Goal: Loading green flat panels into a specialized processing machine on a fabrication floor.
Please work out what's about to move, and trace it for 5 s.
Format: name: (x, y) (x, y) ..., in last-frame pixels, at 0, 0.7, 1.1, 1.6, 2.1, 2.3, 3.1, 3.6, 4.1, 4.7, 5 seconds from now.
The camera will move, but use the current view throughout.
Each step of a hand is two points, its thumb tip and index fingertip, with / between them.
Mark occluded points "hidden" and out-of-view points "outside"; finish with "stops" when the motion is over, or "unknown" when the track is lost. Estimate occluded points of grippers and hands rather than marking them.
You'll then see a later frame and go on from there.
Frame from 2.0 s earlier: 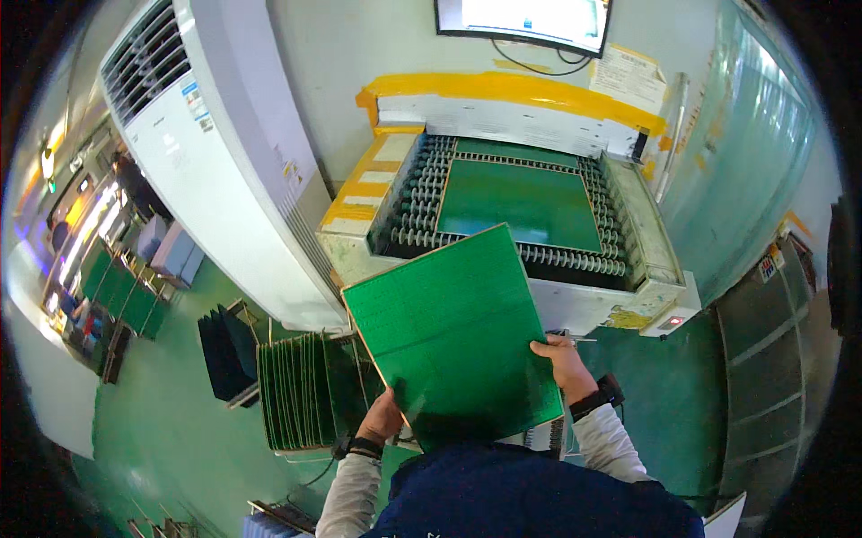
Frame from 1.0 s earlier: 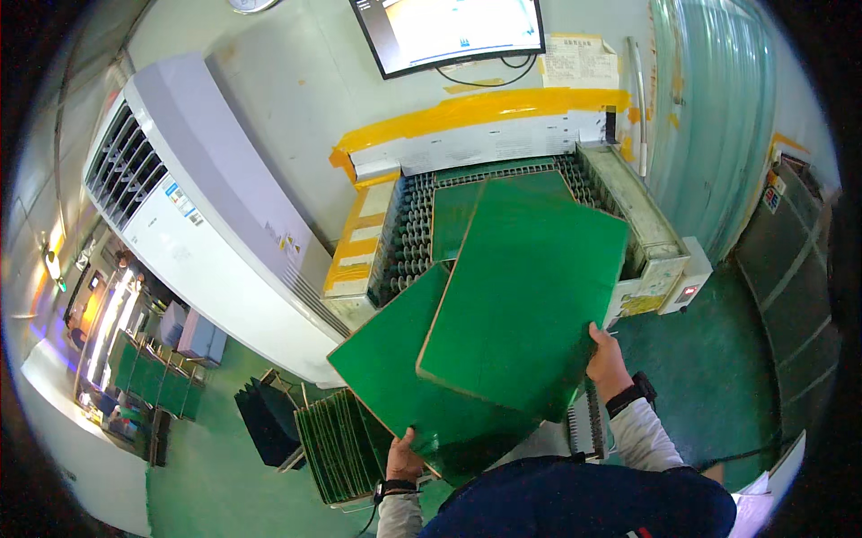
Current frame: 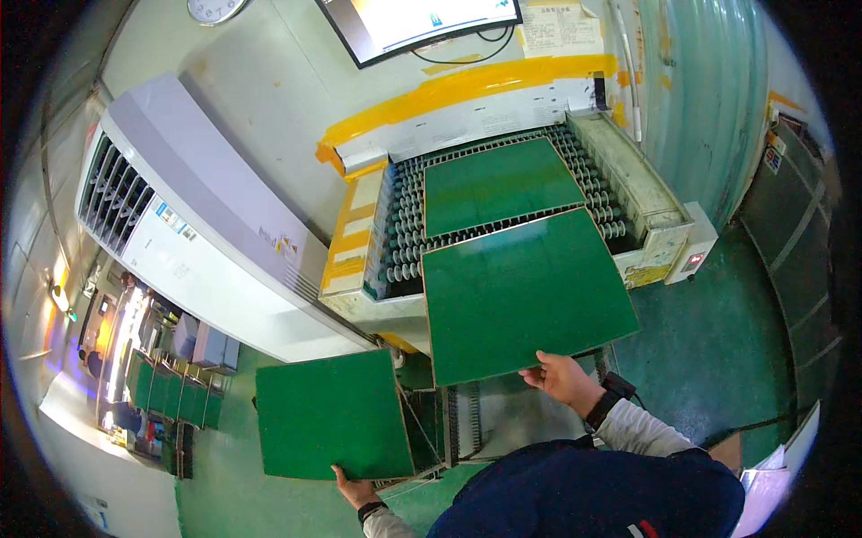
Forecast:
green flat panel: (525, 293) (527, 280) (531, 271) (531, 261) (526, 253) (525, 251) (522, 242) (520, 238) (518, 232) (516, 227) (516, 225)
green flat panel: (333, 416) (362, 416) (357, 421) (358, 426) (358, 426) (358, 425) (360, 425) (362, 422) (363, 417) (370, 409) (380, 404)
left hand: (332, 469)/(340, 457) (348, 462)/(357, 451) (344, 466)/(353, 456) (346, 470)/(354, 460) (346, 470)/(354, 459) (345, 470)/(354, 459) (347, 471)/(356, 461) (348, 468)/(358, 458) (347, 467)/(356, 457) (350, 463)/(358, 451) (354, 460)/(362, 448)
right hand: (540, 352)/(532, 356) (538, 337)/(530, 338) (536, 328)/(529, 332) (534, 320)/(527, 324) (531, 314)/(524, 317) (530, 312)/(525, 316) (529, 301)/(525, 306) (528, 297)/(524, 301) (525, 291)/(522, 297) (523, 286)/(520, 290) (524, 284)/(516, 292)

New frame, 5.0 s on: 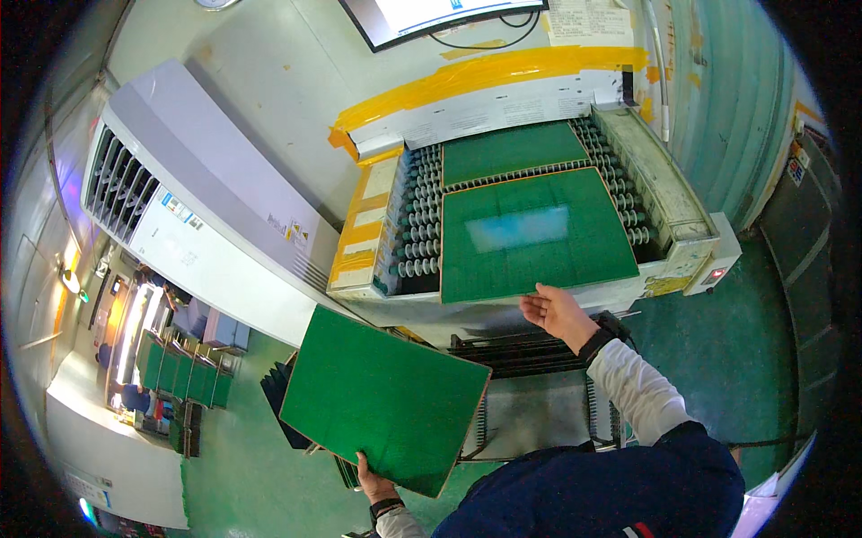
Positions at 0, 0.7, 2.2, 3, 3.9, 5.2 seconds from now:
green flat panel: (536, 233) (522, 182) stops
green flat panel: (385, 399) (415, 377) (550, 314) (540, 325) (538, 328) (540, 303)
left hand: (357, 455)/(365, 442) (382, 441)/(382, 427) (470, 426)/(484, 425) (443, 410)/(453, 414) (463, 447)/(456, 450) (459, 445)/(456, 446)
right hand: (539, 286)/(531, 294) (506, 328)/(497, 341) (619, 330)/(603, 324) (560, 389)/(549, 395) (556, 392)/(543, 396) (557, 363)/(544, 368)

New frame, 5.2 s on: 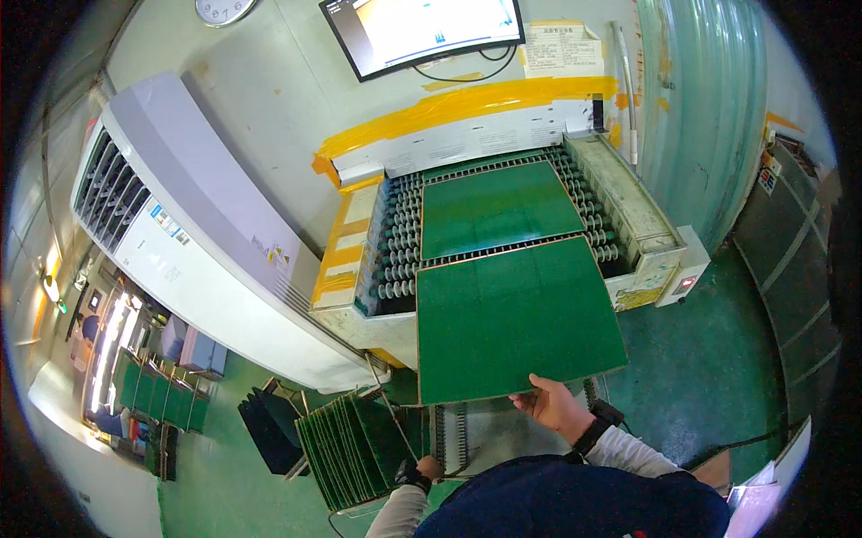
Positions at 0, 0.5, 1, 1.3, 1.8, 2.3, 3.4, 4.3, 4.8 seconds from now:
green flat panel: (516, 320) (519, 316) (515, 310) (511, 307) (523, 294) (514, 286) (520, 276) (510, 265) (503, 260)
right hand: (534, 376)/(523, 382) (534, 370)/(521, 375) (532, 362)/(522, 366) (528, 358)/(517, 363) (537, 346)/(528, 349) (529, 335)/(520, 338) (533, 322)/(527, 329) (523, 312)/(518, 316) (523, 306)/(518, 311)

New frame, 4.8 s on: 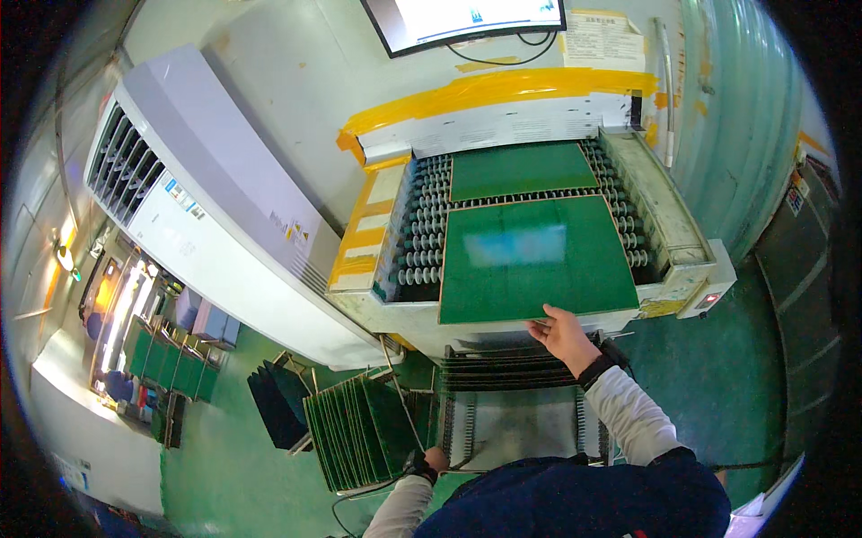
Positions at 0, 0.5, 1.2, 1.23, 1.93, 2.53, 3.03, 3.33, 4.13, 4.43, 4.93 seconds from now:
green flat panel: (536, 258) (542, 258) (524, 232) stops
green flat panel: hidden hidden (522, 387) (522, 387) (512, 395) (517, 393) (535, 365) (536, 331) (546, 337) stops
left hand: (451, 460)/(442, 460) (451, 461)/(442, 464) (451, 461)/(442, 462) (451, 461)/(441, 463) (453, 459)/(448, 460) (465, 450)/(462, 448) (478, 449)/(470, 444) (465, 457)/(458, 452) (453, 456)/(450, 456) stops
right hand: (550, 305)/(544, 309) (553, 306)/(550, 310) (524, 391)/(525, 385) (525, 394)/(526, 386) (531, 393)/(539, 390) (550, 388)/(557, 382) (598, 361)/(599, 357) (594, 378)/(594, 367) (548, 405)/(540, 404) (543, 404)/(532, 409) (542, 402)/(528, 408)

